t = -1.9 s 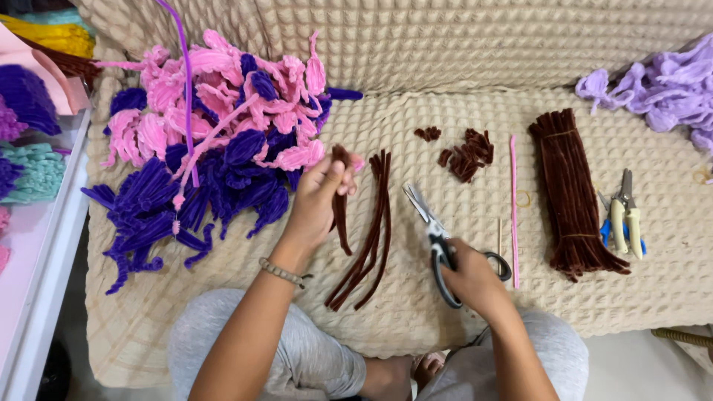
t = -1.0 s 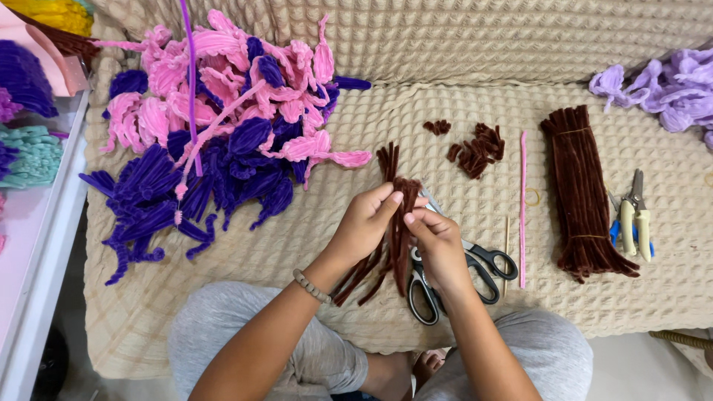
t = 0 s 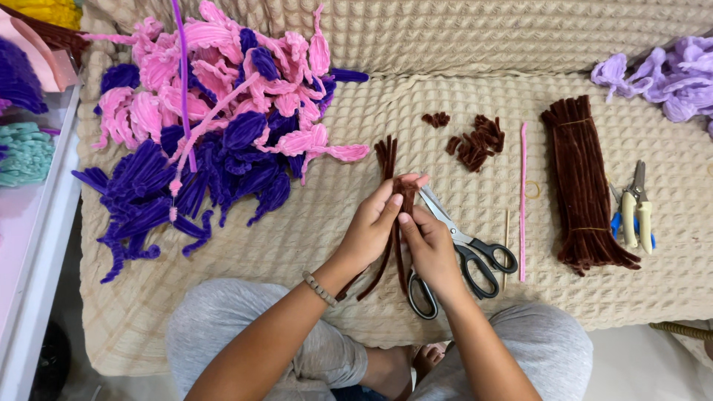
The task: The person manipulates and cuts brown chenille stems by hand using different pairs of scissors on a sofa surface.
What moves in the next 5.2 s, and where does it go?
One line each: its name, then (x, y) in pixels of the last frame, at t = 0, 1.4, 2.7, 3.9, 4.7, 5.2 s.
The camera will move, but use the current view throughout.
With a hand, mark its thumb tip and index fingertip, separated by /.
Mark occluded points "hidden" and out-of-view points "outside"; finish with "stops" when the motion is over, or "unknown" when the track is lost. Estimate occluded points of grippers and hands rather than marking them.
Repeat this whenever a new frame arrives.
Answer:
small bunch of brown chenille stems: (401, 226) (369, 213) (395, 279) (415, 239) (381, 228) (425, 265)
left hand: (402, 193)/(420, 172) (354, 161)/(368, 162) (407, 211)/(405, 212) (411, 202)/(425, 219) (325, 169)/(335, 211) (371, 195)/(375, 240)
right hand: (403, 212)/(395, 228) (379, 231)/(372, 249) (392, 286)/(386, 281) (409, 243)/(415, 271) (414, 240)/(414, 223) (418, 277)/(426, 274)

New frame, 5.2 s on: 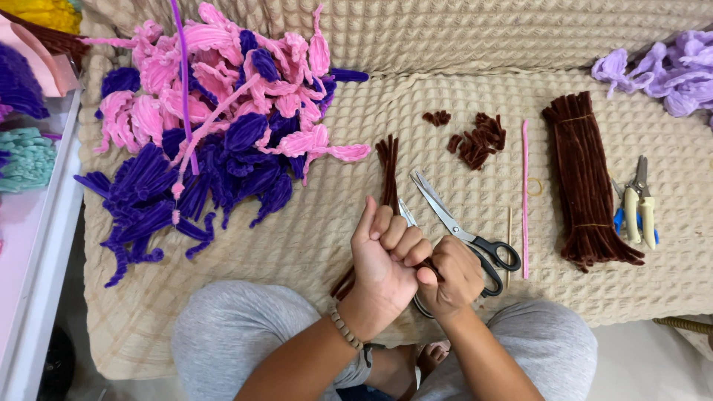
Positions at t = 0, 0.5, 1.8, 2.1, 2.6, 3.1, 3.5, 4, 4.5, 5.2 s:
large black-handled scissors: (462, 235) (462, 235) (458, 232) (460, 235) (486, 237) (433, 297) (435, 289) (430, 270) (425, 285) (408, 263)
small bunch of brown chenille stems: (424, 264) (417, 252) (385, 198) (366, 191) (363, 176) (370, 171) (387, 177) (412, 202) (411, 218) (391, 201)
left hand: (370, 195)/(374, 239) (360, 198)/(366, 237) (397, 203)/(406, 199) (373, 179)/(398, 178) (369, 183)/(392, 166) (373, 180)/(395, 155) (385, 195)/(401, 159) (410, 218)/(403, 225) (403, 224)/(414, 219) (386, 210)/(390, 210)
right hand: (418, 277)/(425, 273) (412, 263)/(422, 268) (468, 268)/(476, 238) (476, 268)/(474, 237) (477, 278)/(473, 253) (488, 363)/(406, 327) (483, 359)/(408, 323) (472, 343)/(409, 302) (405, 339)/(392, 308) (385, 295)/(384, 301)

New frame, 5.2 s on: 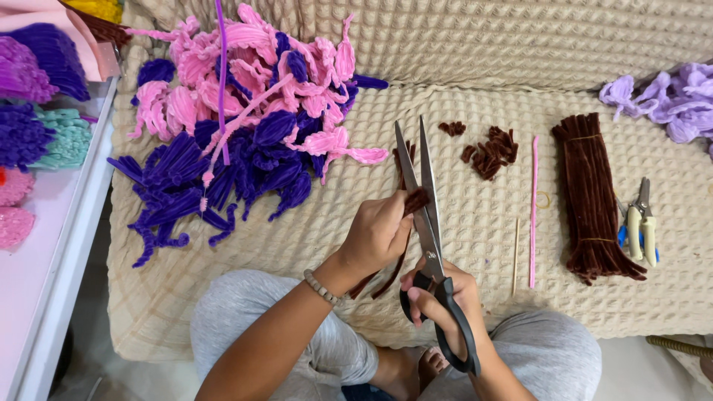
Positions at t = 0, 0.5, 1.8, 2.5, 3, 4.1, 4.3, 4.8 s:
large black-handled scissors: (433, 258) (435, 256) (426, 249) (428, 249) (422, 238) (429, 236) (428, 239) (431, 275)
left hand: (409, 209)/(414, 210) (407, 216)/(405, 225) (405, 213)/(403, 217) (408, 217)/(407, 219) (402, 206)/(404, 208) (401, 205)/(400, 212) (403, 205)/(404, 205) (399, 206)/(408, 196)
right hand: (407, 289)/(404, 296) (417, 295)/(407, 292) (400, 285)/(399, 286) (403, 286)/(404, 284) (401, 273)/(410, 271) (450, 279)/(388, 265) (454, 289)/(383, 266) (430, 330)/(425, 333)

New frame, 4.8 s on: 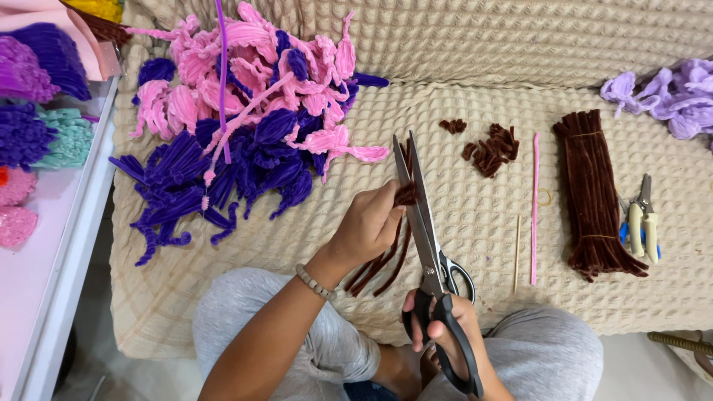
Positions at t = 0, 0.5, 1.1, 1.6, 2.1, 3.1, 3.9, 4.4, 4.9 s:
large black-handled scissors: (432, 273) (425, 272) (441, 247) (480, 239) (480, 239) (480, 239) (480, 239) (474, 245) (474, 246)
small bunch of brown chenille stems: (404, 196) (403, 205) (387, 177) (404, 181) (424, 211) (409, 226) (417, 211) (386, 199) (387, 198)
left hand: (399, 204)/(409, 194) (403, 206)/(413, 194) (393, 186)/(403, 186) (405, 183)/(425, 178) (428, 198)/(446, 200) (413, 197)/(426, 207) (420, 215)/(436, 199) (392, 199)/(403, 184) (392, 203)/(407, 188)
right hand: (432, 328)/(426, 331) (419, 325)/(399, 306) (426, 287)/(430, 301) (487, 242)/(490, 232) (424, 213)/(417, 213) (403, 227)/(396, 238) (411, 225)/(400, 235) (499, 275)/(496, 255) (501, 285)/(492, 246)

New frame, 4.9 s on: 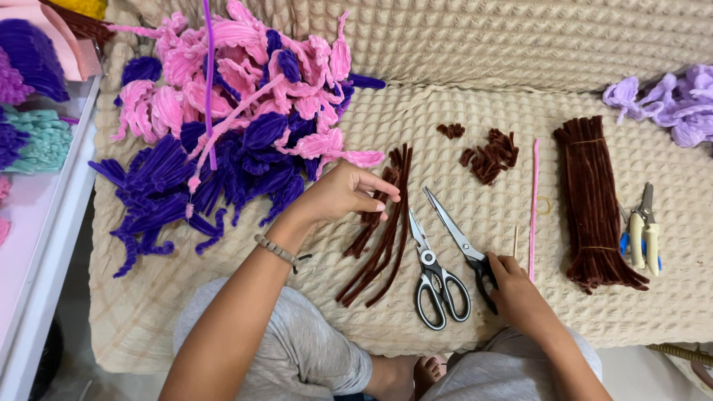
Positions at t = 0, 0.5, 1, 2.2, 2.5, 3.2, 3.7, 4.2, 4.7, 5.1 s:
large black-handled scissors: (470, 252) (476, 256) (457, 262) (449, 281) (446, 282) stops
small bunch of brown chenille stems: (379, 203) (368, 197) (362, 189) (374, 211) (381, 220) (393, 223) (397, 231) (404, 234) (408, 245) (411, 243)
left hand: (384, 209)/(400, 193) (373, 210)/(391, 191) (364, 207)/(384, 181) (380, 222)/(402, 197) (383, 238)/(408, 211) (393, 248)/(419, 219) (399, 258)/(424, 227) (401, 263)/(428, 231) (406, 274)/(435, 246) (407, 269)/(438, 240)
right hand: (496, 292)/(488, 252) (483, 291)/(472, 261) (498, 303)/(439, 280) (460, 320)/(439, 287) (454, 325)/(437, 291) (440, 309)/(440, 299) (438, 312)/(438, 300) (441, 309)/(437, 300) (434, 318)/(436, 302) (442, 304)/(440, 303)

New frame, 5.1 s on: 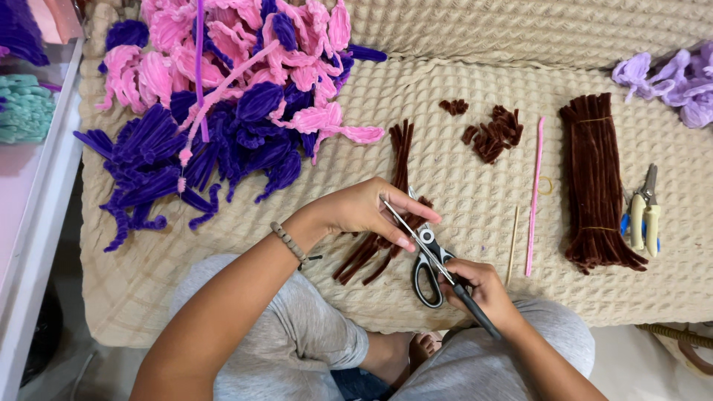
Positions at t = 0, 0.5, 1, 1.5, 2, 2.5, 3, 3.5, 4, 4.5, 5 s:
large black-handled scissors: (442, 268) (440, 269) (438, 269) (440, 266) (439, 265) (440, 265) (487, 228) (493, 231) stops
small bunch of brown chenille stems: (411, 223) (413, 224) (413, 226) (417, 228) (418, 229) (419, 229) (381, 160) (400, 176) (407, 203) (405, 196) (394, 209)
left hand: (407, 249)/(438, 221) (410, 249)/(441, 222) (409, 255)/(440, 219) (411, 256)/(440, 221) (413, 256)/(442, 220) (413, 256)/(444, 221) (378, 190)/(396, 135) (399, 216)/(421, 150) (415, 221)/(439, 167) (409, 192)/(416, 164) (388, 190)/(407, 186)
right hand: (440, 285)/(438, 284) (433, 289)/(437, 280) (429, 287)/(432, 277) (433, 281)/(434, 275) (429, 283)/(432, 272) (426, 283)/(431, 272) (463, 255)/(479, 240) (465, 211)/(455, 206) (424, 193)/(408, 199) (406, 205)/(403, 215) (393, 214)/(393, 219)

